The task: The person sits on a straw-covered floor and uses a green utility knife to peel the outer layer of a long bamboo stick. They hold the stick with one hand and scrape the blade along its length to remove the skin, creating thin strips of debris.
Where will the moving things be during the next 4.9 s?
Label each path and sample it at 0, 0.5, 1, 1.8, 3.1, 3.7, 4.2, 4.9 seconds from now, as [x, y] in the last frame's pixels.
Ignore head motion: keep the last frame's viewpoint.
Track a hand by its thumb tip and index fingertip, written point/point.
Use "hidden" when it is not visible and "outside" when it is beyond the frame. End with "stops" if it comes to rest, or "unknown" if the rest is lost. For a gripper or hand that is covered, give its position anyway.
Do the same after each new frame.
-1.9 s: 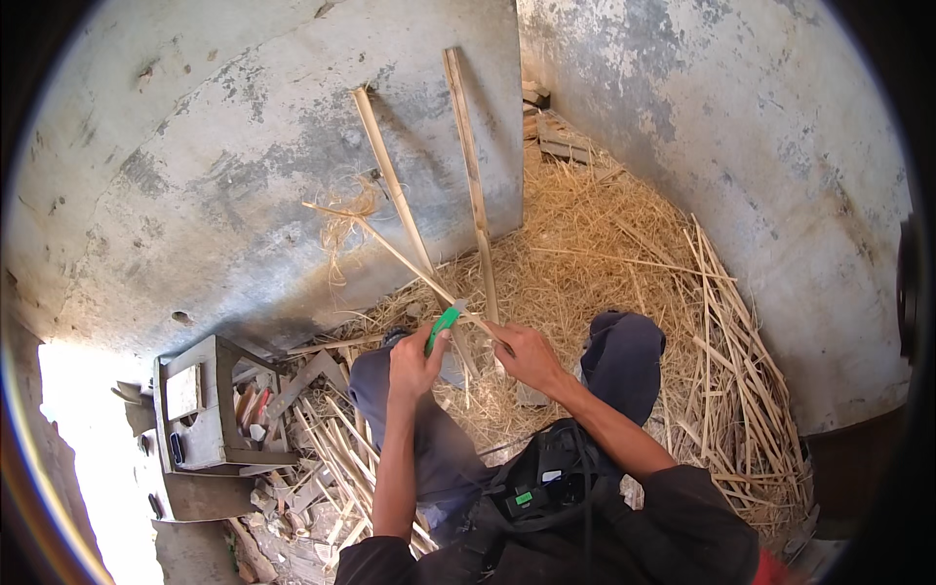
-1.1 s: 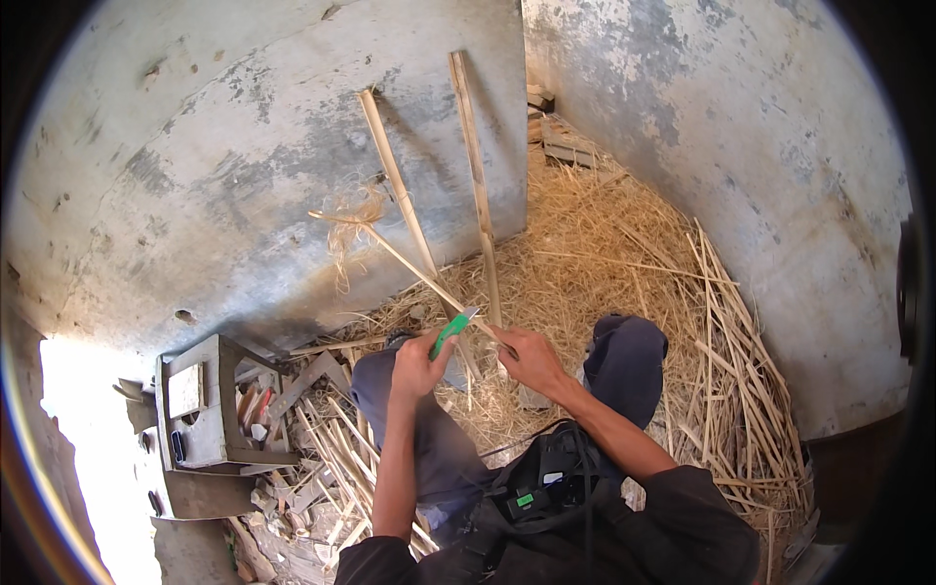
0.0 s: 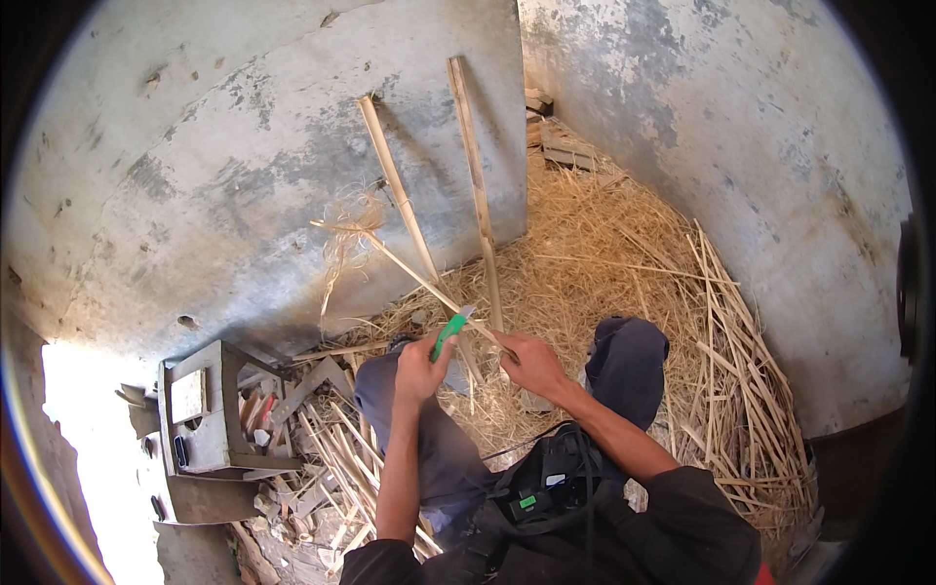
green utility knife: [449, 332] [450, 332] [442, 323] [431, 319] [436, 323] [432, 320] stops

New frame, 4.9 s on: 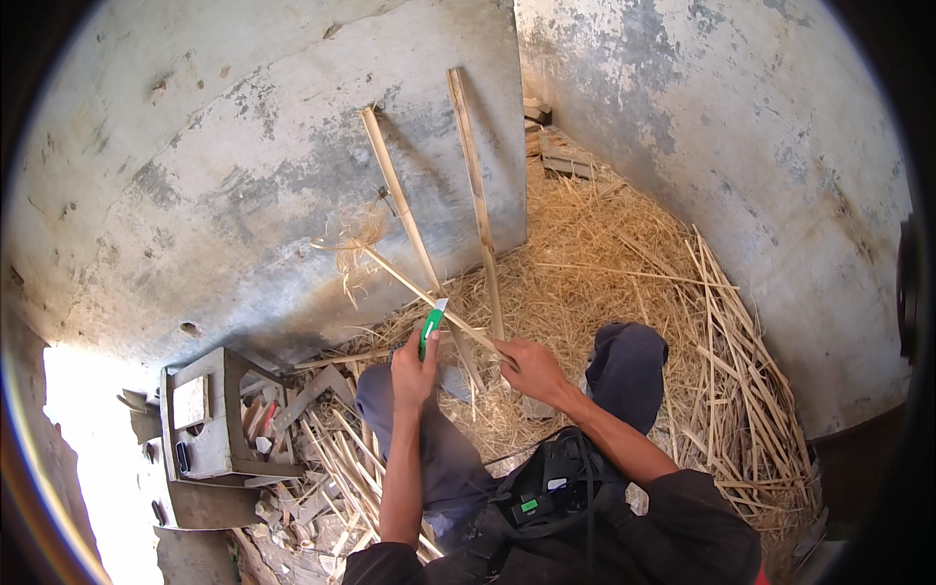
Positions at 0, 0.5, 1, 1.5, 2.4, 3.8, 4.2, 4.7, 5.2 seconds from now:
green utility knife: [431, 325] [451, 338] [460, 344] [442, 331] [454, 342] [424, 324] [426, 324] [438, 332] [439, 333]
left hand: [438, 334]/[433, 341] [453, 344]/[444, 345] [458, 350]/[449, 344] [448, 341]/[440, 339] [456, 349]/[444, 346] [429, 330]/[423, 332] [430, 330]/[425, 337] [437, 334]/[432, 342] [437, 336]/[431, 343]

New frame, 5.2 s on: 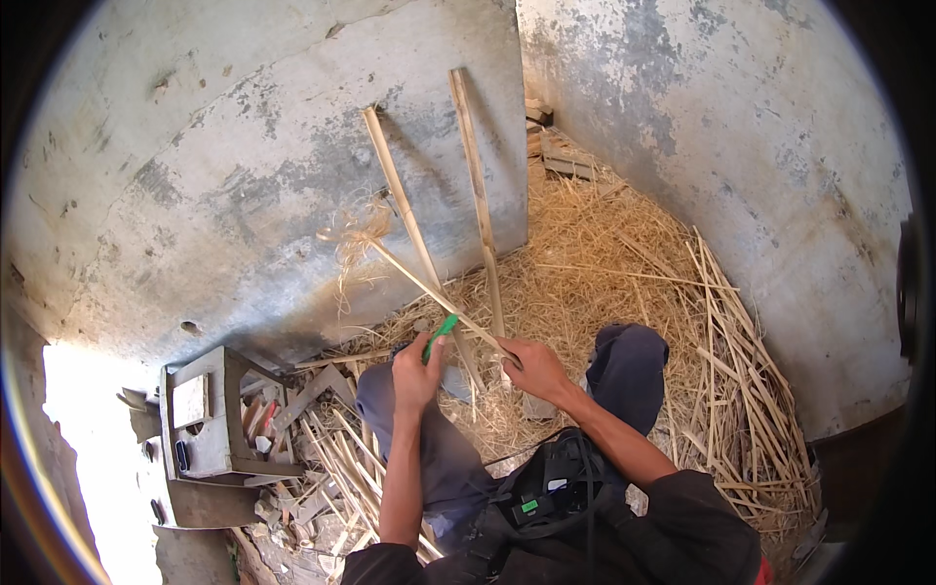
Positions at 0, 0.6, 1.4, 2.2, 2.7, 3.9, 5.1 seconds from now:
green utility knife: [440, 333] [436, 330] [411, 311] [403, 306] [425, 313] [452, 334] [441, 324]
left hand: [438, 337]/[432, 344] [438, 335]/[431, 342] [413, 314]/[403, 330] [407, 309]/[402, 322] [431, 321]/[424, 322] [452, 342]/[447, 336] [438, 329]/[429, 334]

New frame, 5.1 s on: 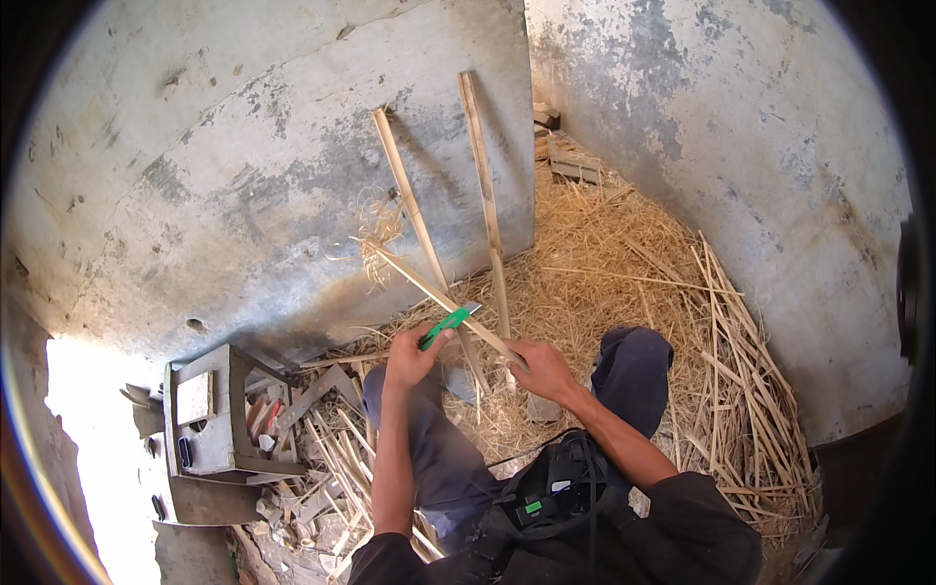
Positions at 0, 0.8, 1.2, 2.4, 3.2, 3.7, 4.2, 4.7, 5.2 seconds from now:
green utility knife: [448, 325] [445, 322] [432, 317] [404, 304] [415, 307] [396, 300] [403, 302] [419, 309] [451, 329]
left hand: [445, 329]/[436, 335] [445, 329]/[433, 339] [436, 322]/[425, 333] [414, 310]/[409, 327] [418, 313]/[411, 329] [403, 308]/[403, 325] [408, 310]/[406, 325] [415, 312]/[411, 326] [451, 338]/[442, 341]

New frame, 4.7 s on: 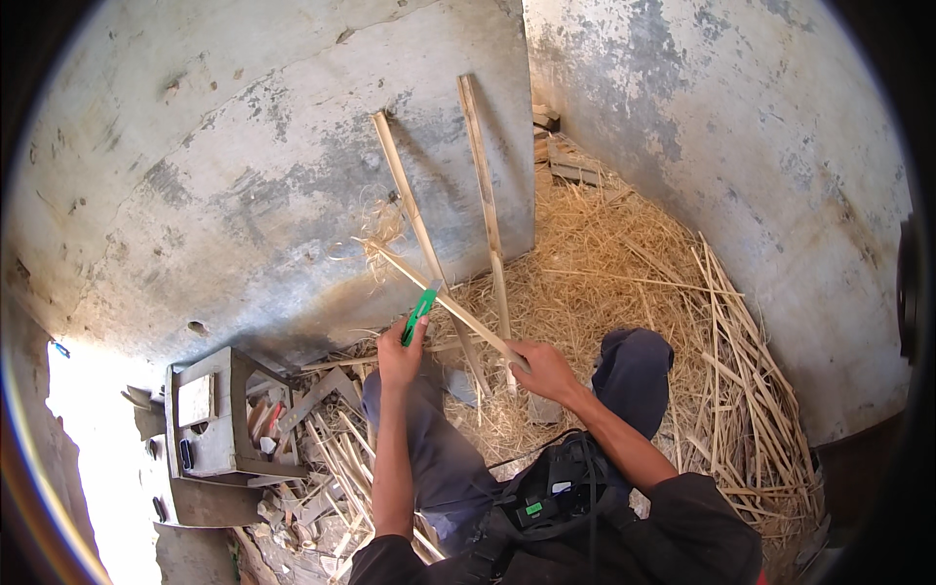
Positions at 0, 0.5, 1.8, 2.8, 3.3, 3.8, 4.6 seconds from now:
green utility knife: [420, 312] [451, 331] [433, 316] [417, 312] [433, 320] [417, 312] [414, 311]
left hand: [415, 315]/[411, 328] [452, 340]/[443, 343] [432, 322]/[428, 319] [424, 319]/[415, 323] [431, 323]/[420, 327] [424, 320]/[414, 324] [421, 319]/[410, 321]

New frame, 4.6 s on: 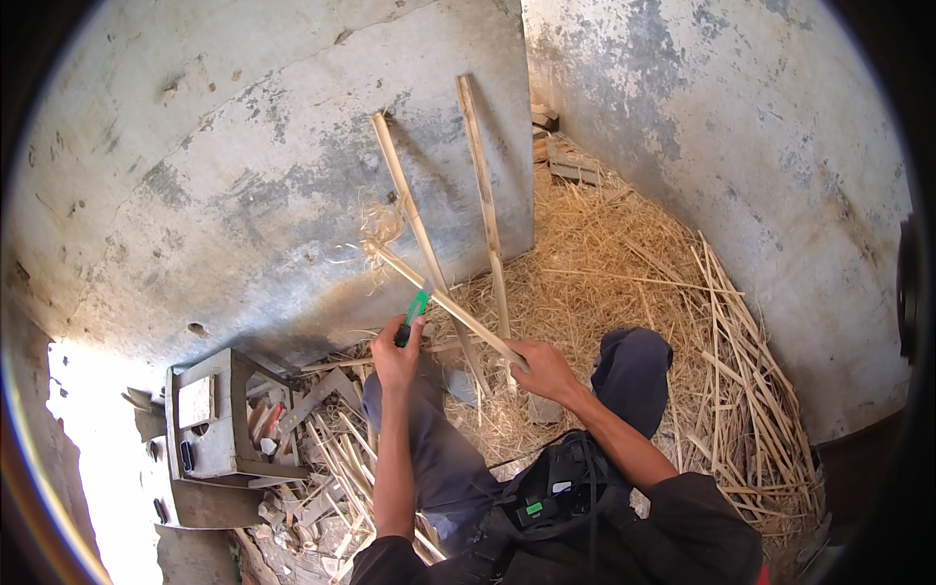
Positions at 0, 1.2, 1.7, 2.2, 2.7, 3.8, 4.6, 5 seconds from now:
green utility knife: [414, 312] [409, 314] [369, 306] [416, 327] [433, 329] [417, 317] [422, 321] [403, 315]
bamboo stick with frayed tip: [446, 303] [447, 306] [446, 323] [451, 306] stops
left hand: [421, 319]/[410, 322] [416, 321]/[403, 321] [375, 310]/[362, 316] [417, 333]/[409, 333] [434, 339]/[423, 330] [423, 330]/[409, 322] [418, 326]/[405, 317] [403, 320]/[388, 314]
right hand: [514, 367]/[501, 341] [515, 368]/[508, 352] [515, 380]/[509, 363] [520, 374]/[514, 354] [517, 369]/[511, 353] [515, 370]/[509, 349] [518, 369]/[515, 354] [518, 370]/[516, 357]

